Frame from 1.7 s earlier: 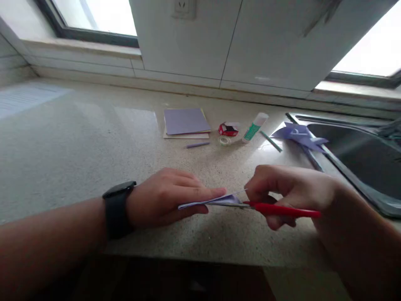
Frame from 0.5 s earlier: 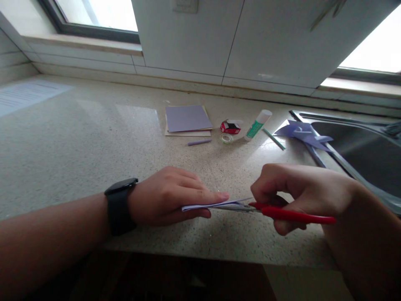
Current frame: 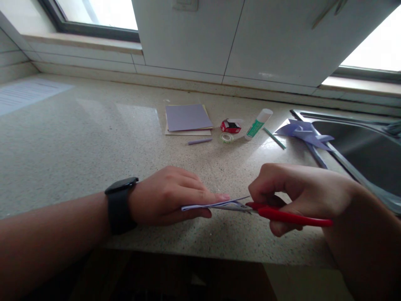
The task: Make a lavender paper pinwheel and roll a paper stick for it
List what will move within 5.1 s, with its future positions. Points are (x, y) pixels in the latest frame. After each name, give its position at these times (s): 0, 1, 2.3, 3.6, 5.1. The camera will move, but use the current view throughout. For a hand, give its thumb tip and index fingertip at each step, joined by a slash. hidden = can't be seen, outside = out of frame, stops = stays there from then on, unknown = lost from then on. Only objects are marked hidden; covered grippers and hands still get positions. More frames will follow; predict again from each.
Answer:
folded lavender paper: (214, 205) (213, 207) (213, 193) (212, 197) (193, 161)
red-handled scissors: (268, 212) (264, 214) (320, 194) (312, 199) (272, 173)
left hand: (210, 216)/(238, 201) (210, 218)/(235, 207) (204, 207)/(227, 188) (202, 208)/(227, 189) (185, 141)/(200, 168)
right hand: (279, 248)/(275, 223) (272, 251)/(270, 224) (332, 211)/(304, 192) (340, 224)/(315, 206) (293, 184)/(273, 201)

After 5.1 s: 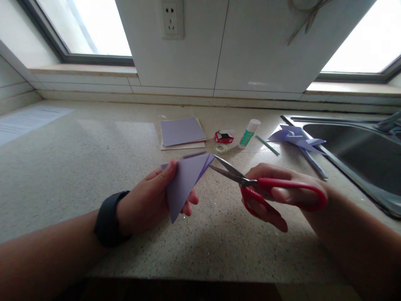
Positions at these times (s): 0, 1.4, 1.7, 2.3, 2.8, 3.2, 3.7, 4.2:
folded lavender paper: (184, 177) (196, 213) stops
red-handled scissors: (260, 186) (279, 212) (278, 215) (275, 215) (274, 214) (272, 214) (271, 216) (265, 216)
left hand: (176, 159)/(192, 183) (192, 218)/(218, 212) (193, 221)/(222, 212) (194, 219)/(221, 215) (195, 220)/(222, 214) (196, 217)/(220, 214) (195, 218)/(220, 212) (194, 219)/(218, 210)
right hand: (279, 197)/(265, 214) (308, 246)/(286, 229) (309, 252)/(285, 231) (311, 257)/(286, 232) (301, 247)/(286, 233) (296, 247)/(289, 234) (299, 255)/(287, 232) (287, 251)/(277, 230)

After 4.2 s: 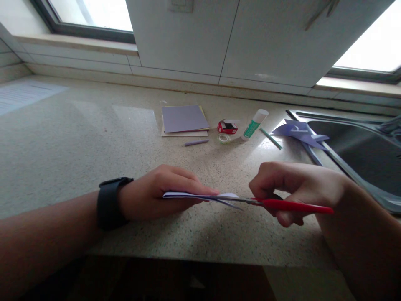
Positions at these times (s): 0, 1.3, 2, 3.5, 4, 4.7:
folded lavender paper: (201, 197) (202, 202) (203, 204) (223, 188) stops
red-handled scissors: (269, 204) (261, 211) (256, 213) (267, 199) stops
left hand: (196, 204)/(222, 196) (197, 211)/(228, 200) (198, 212)/(228, 204) (198, 190)/(198, 191) (198, 188)/(204, 187) (198, 189)/(207, 188)
right hand: (291, 236)/(279, 218) (277, 251)/(267, 224) (264, 250)/(263, 226) (280, 232)/(277, 213) (278, 231)/(274, 214) (278, 230)/(276, 216)

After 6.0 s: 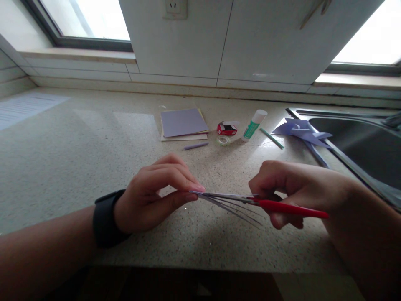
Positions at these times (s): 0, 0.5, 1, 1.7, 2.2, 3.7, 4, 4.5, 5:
folded lavender paper: (224, 201) (218, 189) (217, 187) (217, 184) (215, 182) (214, 185) (214, 184) (217, 191) (219, 193)
red-handled scissors: (264, 204) (289, 203) (282, 200) (289, 192) (294, 195) (292, 196) (296, 196) (285, 200) (286, 206)
left hand: (198, 196)/(206, 196) (193, 189)/(200, 188) (193, 188)/(199, 188) (192, 184)/(195, 185) (191, 183)/(196, 181) (190, 184)/(195, 183) (190, 184)/(195, 183) (195, 190)/(200, 190) (198, 192)/(205, 192)
right hand: (276, 238)/(275, 220) (300, 228)/(298, 217) (290, 224)/(289, 215) (293, 212)/(296, 209) (295, 215)/(289, 202) (293, 215)/(294, 204) (295, 215)/(296, 204) (287, 223)/(290, 216) (286, 230)/(291, 220)

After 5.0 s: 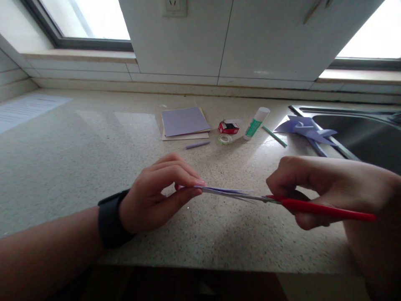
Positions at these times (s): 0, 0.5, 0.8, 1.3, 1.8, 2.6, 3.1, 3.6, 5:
folded lavender paper: (222, 192) (220, 187) (220, 187) (220, 187) (222, 188) (222, 189) (226, 192) (225, 192) (211, 165)
red-handled scissors: (291, 205) (295, 197) (299, 196) (295, 197) (292, 199) (279, 198) (271, 199) (270, 200) (237, 162)
left hand: (200, 191)/(208, 191) (196, 186)/(203, 185) (195, 186)/(202, 186) (196, 186)/(202, 186) (197, 188)/(204, 188) (197, 189)/(204, 190) (198, 191)/(204, 191) (199, 192)/(207, 191) (200, 164)/(192, 161)
right hand: (292, 230)/(297, 220) (295, 219)/(299, 213) (299, 218)/(295, 207) (295, 219)/(301, 213) (293, 225)/(297, 216) (280, 224)/(290, 216) (277, 229)/(283, 217) (274, 228)/(283, 214) (243, 165)/(249, 169)

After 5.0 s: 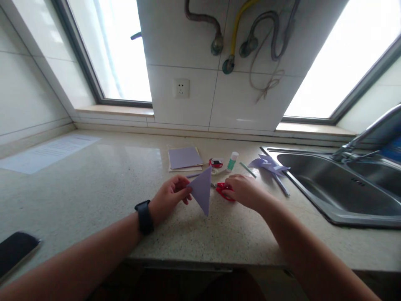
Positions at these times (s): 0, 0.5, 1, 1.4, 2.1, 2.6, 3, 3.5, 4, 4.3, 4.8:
folded lavender paper: (202, 189) (205, 201) (198, 207) (197, 215) (191, 206) (194, 209) (196, 213) stops
red-handled scissors: (221, 188) (224, 190) (224, 190) (219, 189) (221, 182) (213, 198) (218, 202) stops
left hand: (195, 188)/(190, 186) (200, 205)/(193, 204) (185, 221)/(194, 215) (186, 209)/(192, 212) (187, 196)/(188, 199) (190, 202)/(193, 208) (191, 206)/(195, 210) (191, 207)/(196, 211) (191, 207)/(196, 209) stops
right hand: (224, 190)/(228, 193) (209, 210)/(208, 212) (207, 214)/(202, 211) (222, 194)/(219, 191) (224, 190)/(220, 185) (208, 206)/(211, 200) (216, 209)/(219, 202) (214, 209)/(221, 206) (215, 209)/(219, 206) stops

